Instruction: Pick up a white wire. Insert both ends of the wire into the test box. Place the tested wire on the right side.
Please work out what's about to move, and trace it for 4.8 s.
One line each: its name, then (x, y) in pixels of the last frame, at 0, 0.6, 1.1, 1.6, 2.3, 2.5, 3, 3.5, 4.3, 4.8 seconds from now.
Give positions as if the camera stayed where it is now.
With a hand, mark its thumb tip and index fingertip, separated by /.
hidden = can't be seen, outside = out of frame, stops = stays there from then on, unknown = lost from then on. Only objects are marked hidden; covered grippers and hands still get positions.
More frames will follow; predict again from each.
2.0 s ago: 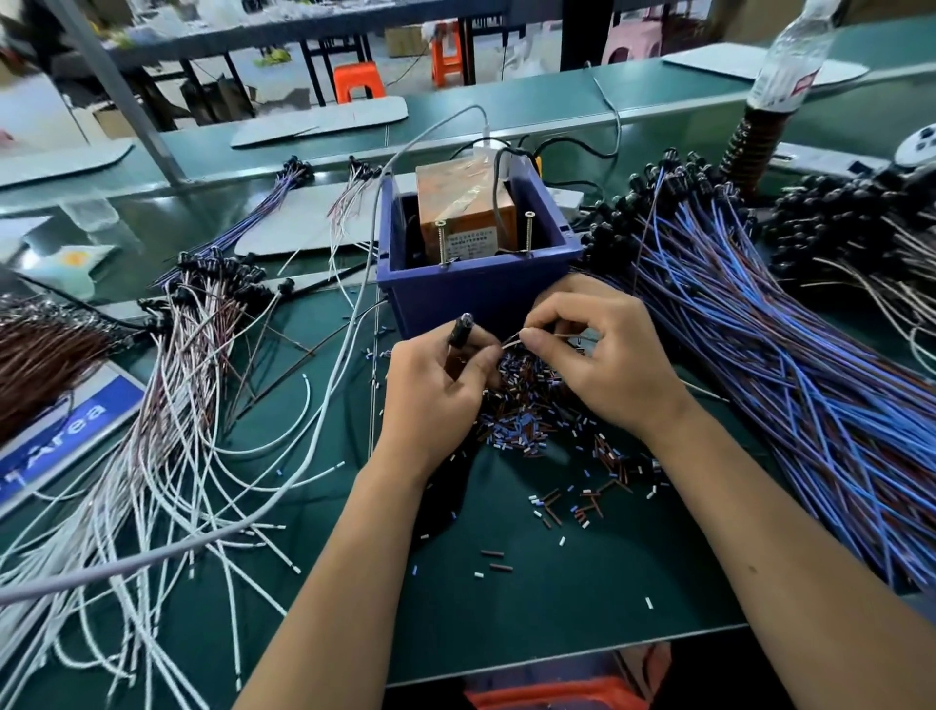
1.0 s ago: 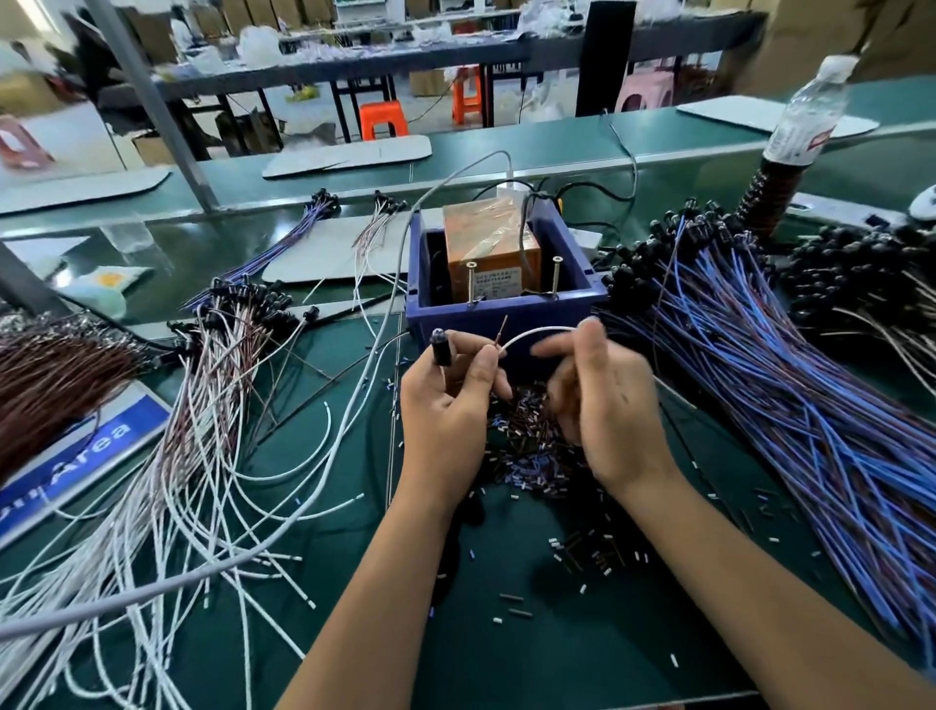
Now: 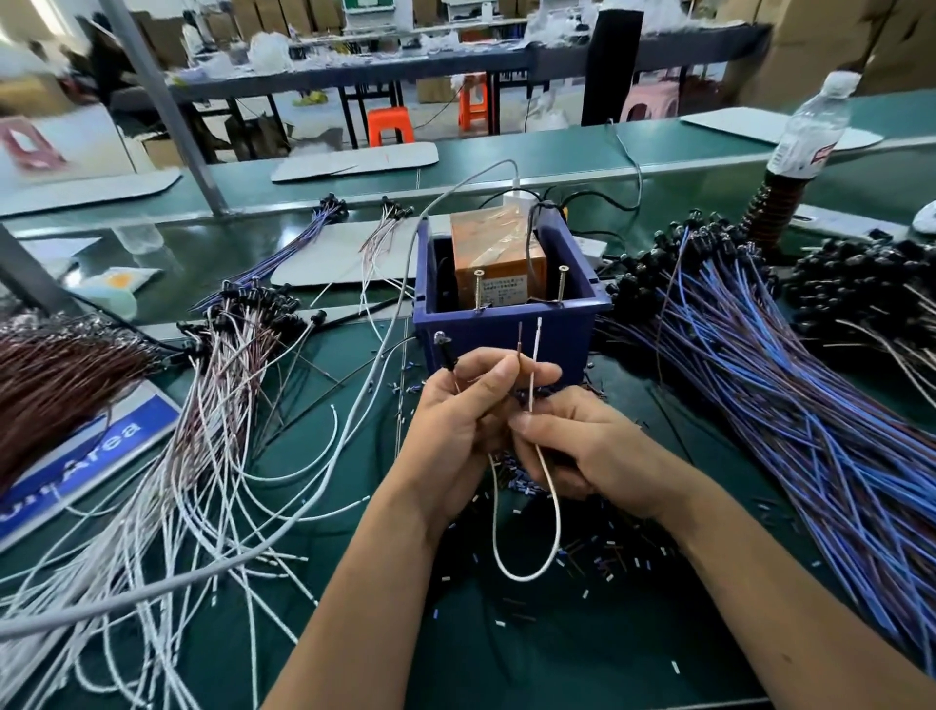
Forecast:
white wire with small bulb: (519, 578) (452, 570) (514, 577) (528, 482) (527, 474) (526, 477) (675, 486) outside outside hidden
left hand: (520, 366)/(534, 374) (522, 384)/(535, 392) (521, 366)/(533, 376) (444, 329)/(450, 332) (452, 320)/(467, 316) (455, 321)/(469, 315) (602, 294)/(620, 284) outside outside outside
right hand: (510, 411)/(537, 479) (563, 345)/(557, 372) (546, 365)/(529, 361) (628, 317)/(614, 299) (588, 300)/(578, 292) (590, 300)/(580, 294) (771, 279)/(755, 272) outside outside outside

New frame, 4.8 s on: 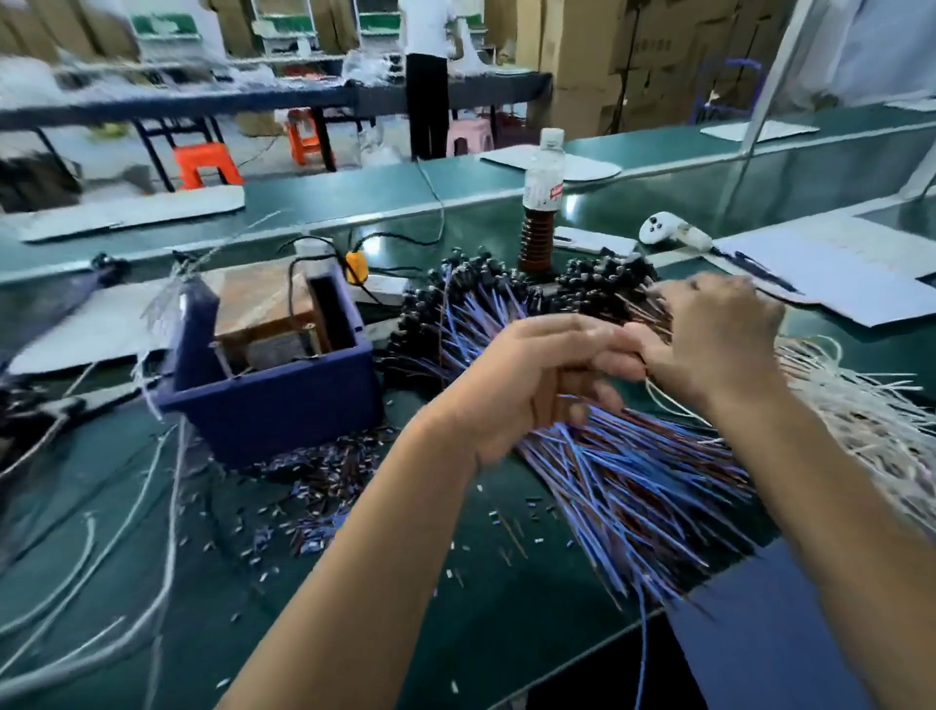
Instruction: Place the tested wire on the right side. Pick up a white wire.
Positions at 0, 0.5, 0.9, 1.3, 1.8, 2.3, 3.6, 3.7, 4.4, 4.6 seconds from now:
white wire with small bulb: hidden hidden hidden (86, 589) outside (206, 389) (311, 452) (312, 454) (277, 446) (278, 448)
left hand: (605, 344)/(633, 351) (39, 544)/(50, 563) (2, 465)/(29, 461) (114, 453)/(111, 450) outside (82, 343)/(80, 356) (312, 478)/(309, 488) (314, 476)/(304, 494) (271, 455)/(288, 480) (272, 457)/(285, 484)
right hand: (623, 323)/(654, 294) (103, 546)/(128, 550) (108, 508)/(95, 485) (83, 523)/(83, 533) outside (251, 366)/(278, 365) (293, 424)/(323, 432) (291, 426)/(325, 428) (281, 442)/(282, 451) (285, 441)/(289, 450)

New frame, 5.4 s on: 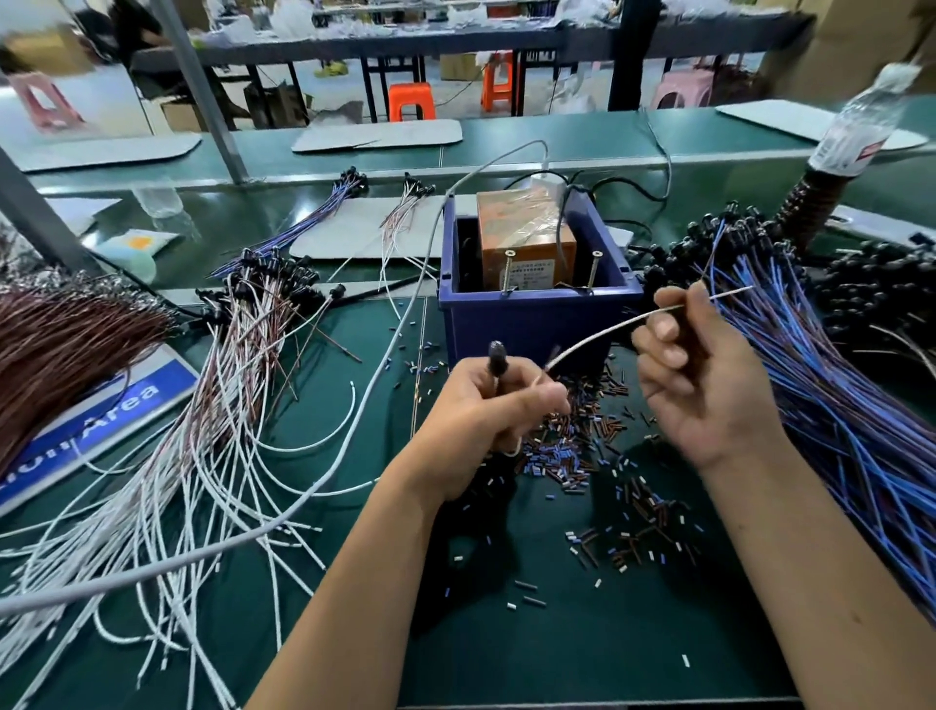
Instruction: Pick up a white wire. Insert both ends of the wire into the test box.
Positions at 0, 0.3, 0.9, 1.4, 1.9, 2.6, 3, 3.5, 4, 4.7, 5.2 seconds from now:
white wire with small bulb: (556, 360) (519, 350) (571, 391) (581, 521) (601, 499) (549, 415) (555, 438) (554, 447) outside outside outside
left hand: (564, 395)/(559, 408) (499, 334)/(505, 354) (511, 339)/(549, 357) (549, 367)/(566, 408) (544, 351)/(568, 391) (462, 327)/(467, 292) (480, 309)/(494, 320) (477, 310)/(488, 318) (895, 238)/(916, 254) outside outside
right hand: (688, 289)/(659, 300) (719, 286)/(677, 310) (531, 369)/(561, 437) (573, 340)/(553, 360) (572, 336)/(547, 359) (644, 306)/(637, 296) (622, 288)/(608, 286) (628, 291)/(614, 292) outside outside outside

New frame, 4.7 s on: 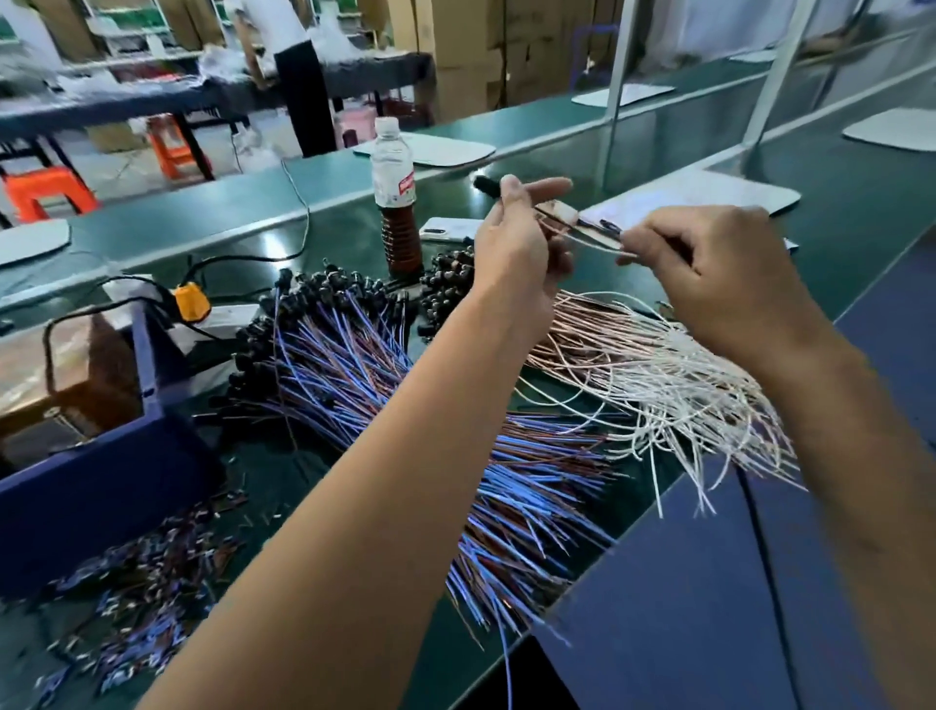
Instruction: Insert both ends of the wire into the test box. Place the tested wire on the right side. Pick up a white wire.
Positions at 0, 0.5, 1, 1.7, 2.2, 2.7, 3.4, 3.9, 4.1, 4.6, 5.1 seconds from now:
white wire with small bulb: (614, 252) (590, 302) hidden hidden hidden hidden hidden hidden hidden hidden hidden
white wire with small bulb: hidden hidden hidden hidden outside outside (174, 505) (150, 525) (110, 513) (114, 479) outside
left hand: (505, 191)/(566, 198) (520, 282)/(528, 283) (312, 452)/(325, 466) outside outside outside (126, 550)/(118, 545) (110, 554)/(120, 565) (81, 550)/(89, 561) (77, 546)/(91, 552) (26, 563)/(79, 540)
right hand: (625, 230)/(622, 261) (597, 313)/(597, 315) (337, 440)/(338, 449) outside outside outside (103, 525)/(119, 516) (127, 484)/(138, 499) (113, 464)/(131, 450) (247, 373)/(192, 412) (60, 561)/(108, 627)

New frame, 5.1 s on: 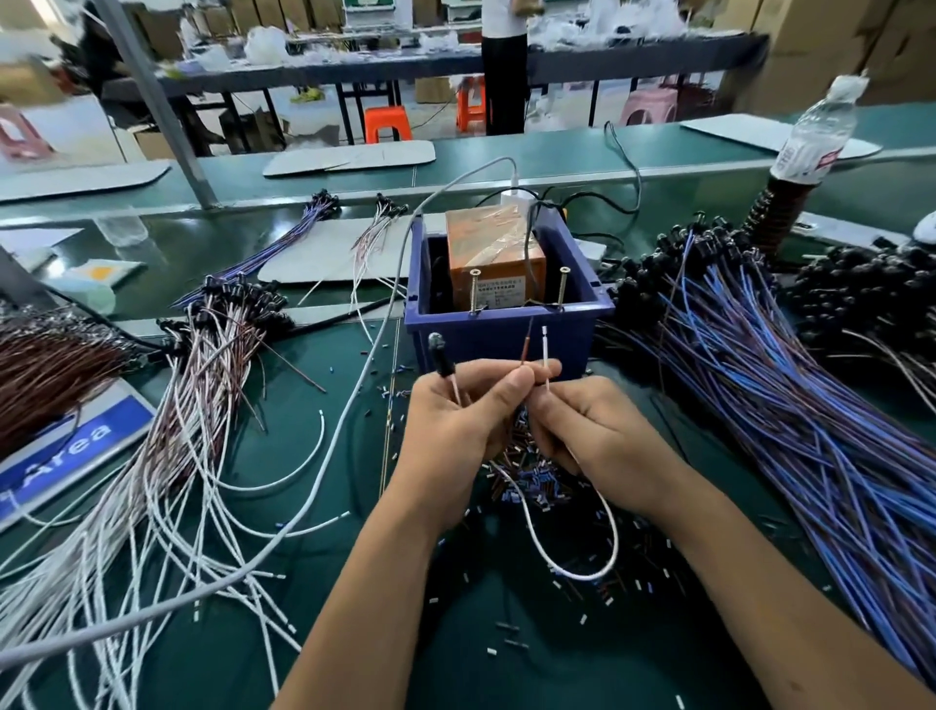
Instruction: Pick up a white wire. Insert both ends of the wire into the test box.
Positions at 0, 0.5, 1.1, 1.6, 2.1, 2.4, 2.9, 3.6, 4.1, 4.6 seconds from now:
white wire with small bulb: (563, 572) (531, 622) (557, 565) (544, 491) (538, 491) (537, 489) (539, 490) (543, 460) (539, 471) (537, 475)
left hand: (523, 377)/(538, 378) (530, 390)/(551, 400) (504, 371)/(517, 373) (447, 339)/(425, 339) (437, 342)/(452, 336) (445, 341)/(457, 332) (445, 345)/(458, 340) (456, 334)/(458, 309) (455, 335)/(465, 314) (452, 337)/(463, 315)
right hand: (530, 387)/(549, 455) (560, 349)/(541, 368) (531, 373)/(526, 406) (597, 336)/(591, 313) (596, 339)/(582, 314) (596, 339)/(580, 316) (597, 342)/(579, 320) (601, 300)/(588, 289) (598, 311)/(579, 307) (594, 314)/(575, 308)

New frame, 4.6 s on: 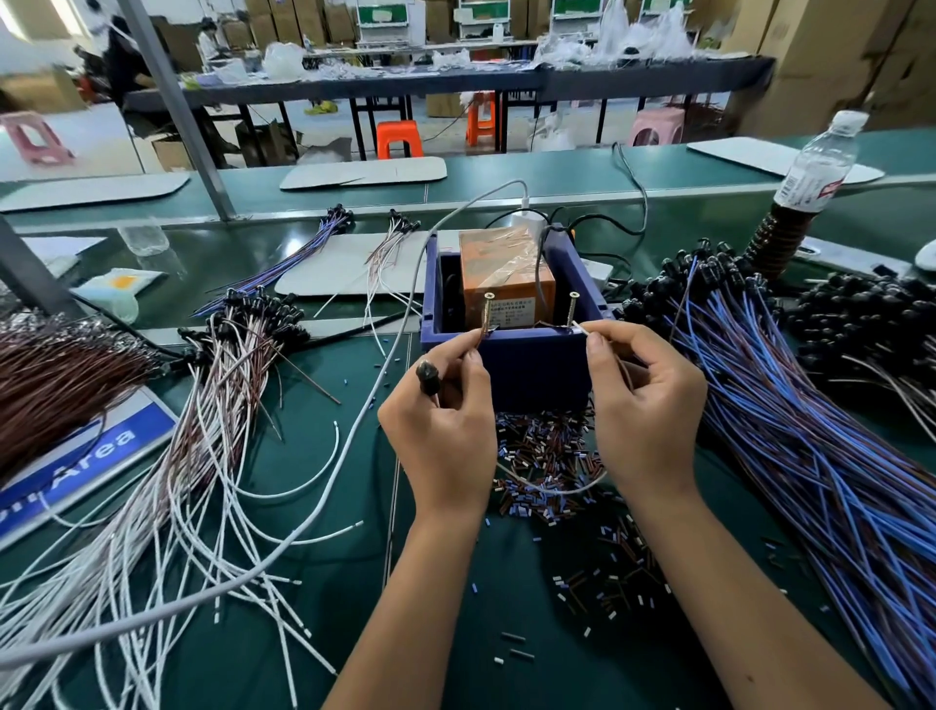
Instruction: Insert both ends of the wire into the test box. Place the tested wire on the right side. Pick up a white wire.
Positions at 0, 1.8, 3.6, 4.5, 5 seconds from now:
white wire with small bulb: (544, 490) (372, 262) hidden hidden hidden
white wire with small bulb: hidden hidden (489, 347) (544, 414) (554, 372)
left hand: (466, 355)/(476, 335) (354, 239)/(360, 242) (384, 226)/(425, 253) (523, 422)/(525, 431) (501, 410)/(504, 423)
right hand: (601, 337)/(583, 331) (375, 200)/(378, 201) (524, 323)/(528, 326) (556, 399)/(554, 400) (635, 342)/(605, 406)

